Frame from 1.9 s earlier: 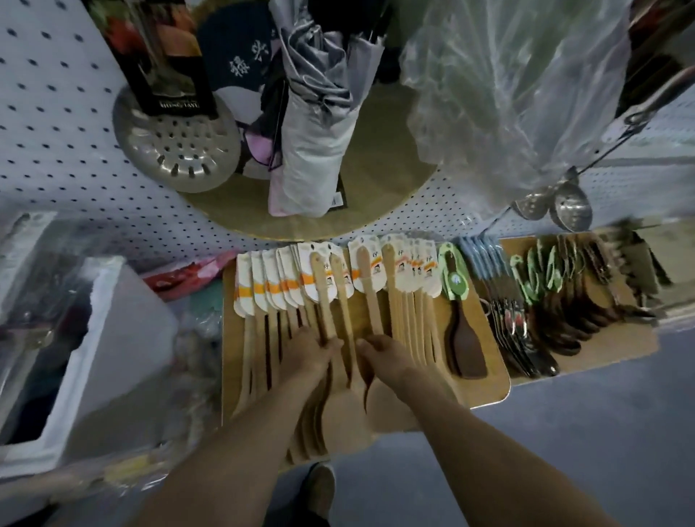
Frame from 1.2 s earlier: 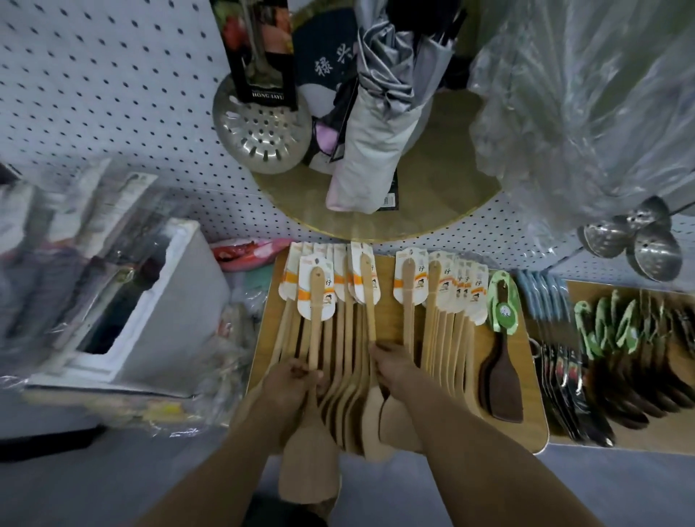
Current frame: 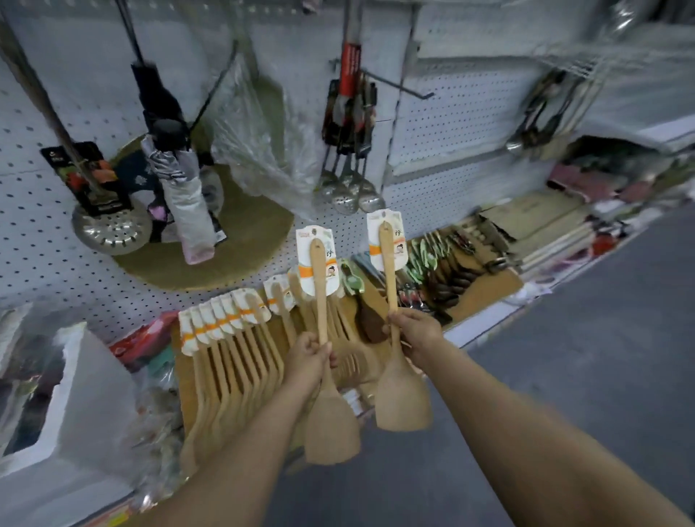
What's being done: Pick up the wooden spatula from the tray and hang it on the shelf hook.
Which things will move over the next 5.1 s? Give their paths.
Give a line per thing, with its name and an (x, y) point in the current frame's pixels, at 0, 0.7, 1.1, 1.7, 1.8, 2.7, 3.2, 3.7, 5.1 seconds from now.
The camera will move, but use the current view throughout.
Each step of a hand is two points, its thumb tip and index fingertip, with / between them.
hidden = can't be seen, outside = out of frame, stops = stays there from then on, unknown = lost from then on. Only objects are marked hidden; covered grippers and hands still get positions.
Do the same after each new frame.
wooden spatula with white and orange card: (325, 348) (618, 223) (659, 174) (681, 134) (681, 138) (668, 135) (649, 136) (650, 131) (648, 129)
wooden spatula with white and orange card: (395, 324) (686, 244) outside outside outside (690, 132) (670, 126) (658, 128) (632, 119)
left hand: (326, 348)/(326, 346) (619, 219)/(621, 220) (664, 168)/(660, 169) (684, 131)/(683, 133) (684, 133)/(684, 135) (671, 134)/(668, 134) (651, 138)/(649, 136) (654, 134)/(649, 134) (653, 132)/(647, 132)
right hand: (388, 316)/(386, 320) (687, 235)/(680, 238) outside outside outside (689, 121)/(686, 126) (667, 123)/(663, 126) (660, 126)/(649, 131) (628, 118)/(623, 121)

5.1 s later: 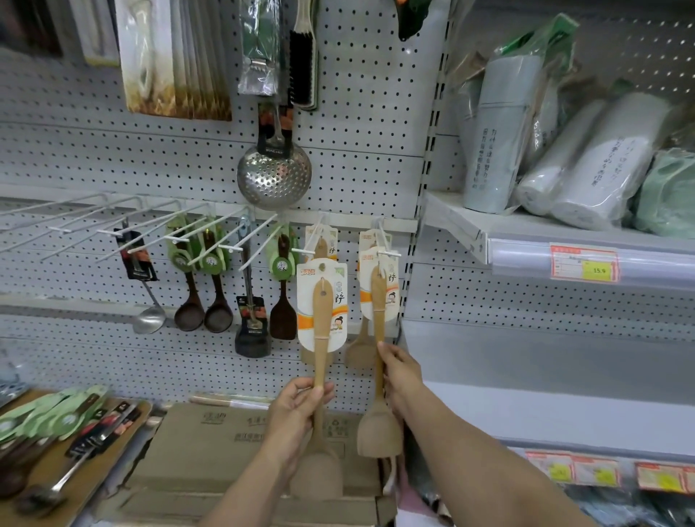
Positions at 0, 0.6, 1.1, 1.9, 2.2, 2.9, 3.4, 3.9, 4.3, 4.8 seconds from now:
wooden spatula with white and orange card: (320, 380) (335, 385) (365, 388) (369, 380) (372, 355) (374, 322) (376, 320) (369, 321) (350, 312) (350, 312)
wooden spatula with white and orange card: (380, 351) (369, 325) hidden hidden hidden hidden hidden hidden hidden hidden
left hand: (321, 392)/(322, 386) (335, 398)/(337, 393) (365, 402)/(366, 396) (368, 391)/(370, 385) (371, 368)/(373, 364) (372, 337)/(373, 336) (376, 338)/(376, 337) (365, 340)/(366, 331) (263, 351)/(258, 330) outside
right hand: (376, 345)/(375, 348) (392, 309)/(391, 312) (388, 287)/(390, 284) (390, 278)/(393, 279) (387, 265)/(387, 264) (385, 245)/(386, 247) (386, 246)/(387, 247) (384, 257)/(387, 257) (289, 320)/(308, 303) outside

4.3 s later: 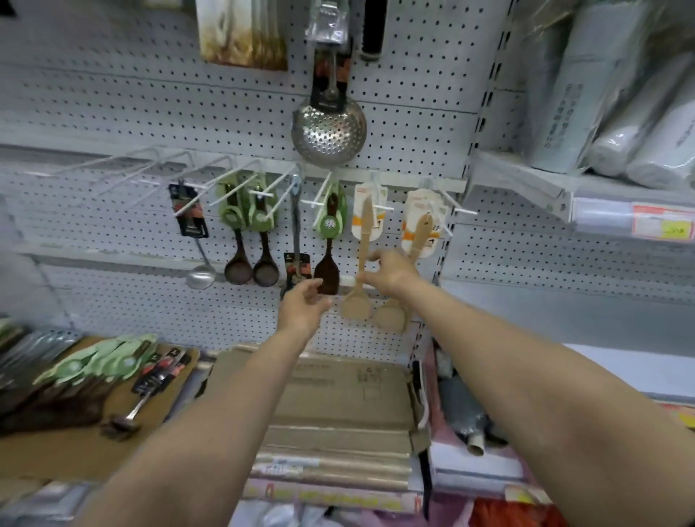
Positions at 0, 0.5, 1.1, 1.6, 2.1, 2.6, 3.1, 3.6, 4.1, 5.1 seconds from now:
left hand: (332, 302)/(324, 283) outside outside outside outside outside outside outside outside outside
right hand: (356, 274)/(369, 259) outside/(1, 267) outside outside outside outside outside outside outside outside

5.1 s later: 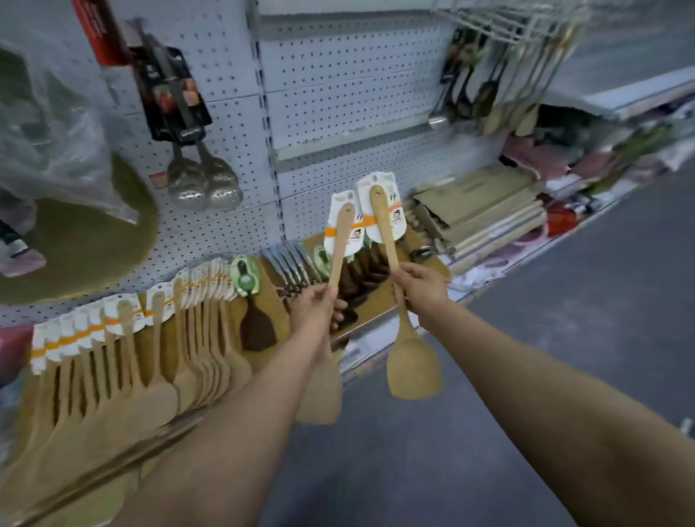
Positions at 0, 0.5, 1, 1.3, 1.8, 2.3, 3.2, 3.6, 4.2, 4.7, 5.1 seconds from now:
wooden spatula with white and orange card: (329, 308) (570, 207) (670, 124) (666, 114) (661, 96) (642, 80) (639, 78) (639, 77) (642, 77) (633, 75) (632, 57)
wooden spatula with white and orange card: (397, 287) (632, 231) outside (688, 124) (644, 105) (615, 99) (597, 96) (582, 88) (620, 46) hidden hidden
left hand: (331, 290)/(334, 291) (560, 202)/(559, 204) (658, 126)/(657, 127) (647, 121)/(647, 121) (634, 107)/(632, 106) (614, 94)/(612, 93) (605, 97)/(603, 96) (603, 99)/(601, 97) (603, 99)/(601, 98) (594, 100)/(593, 98) (578, 91)/(575, 90)
right hand: (395, 273)/(391, 273) (642, 212)/(627, 218) outside (693, 108)/(684, 115) (645, 91)/(640, 94) (618, 86)/(611, 91) (601, 89)/(594, 93) (584, 76)/(578, 79) (632, 24)/(622, 29) (616, 29)/(621, 28) (601, 22)/(603, 22)

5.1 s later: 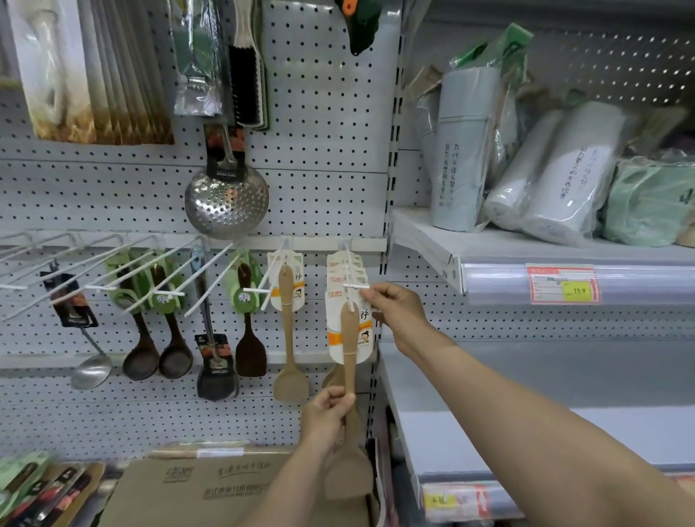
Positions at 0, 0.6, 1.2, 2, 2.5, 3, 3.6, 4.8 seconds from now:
wooden spatula with white and orange card: (350, 389) (341, 378) (272, 398) hidden hidden hidden hidden hidden
left hand: (351, 401)/(351, 396) (337, 390)/(333, 378) outside outside outside outside outside outside
right hand: (361, 292)/(362, 293) (362, 304)/(368, 304) outside/(47, 390) outside outside outside outside outside

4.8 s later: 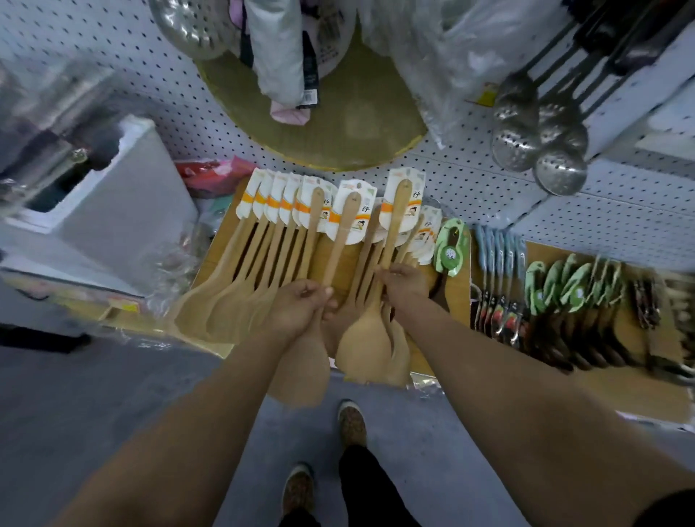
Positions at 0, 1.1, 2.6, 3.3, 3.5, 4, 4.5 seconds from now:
wooden spatula with white and orange card: (324, 293) outside outside outside outside outside outside
wooden spatula with white and orange card: (380, 278) outside outside outside outside outside outside
left hand: (329, 289)/(329, 296) outside outside outside outside outside outside
right hand: (375, 268)/(381, 272) outside outside outside outside outside outside

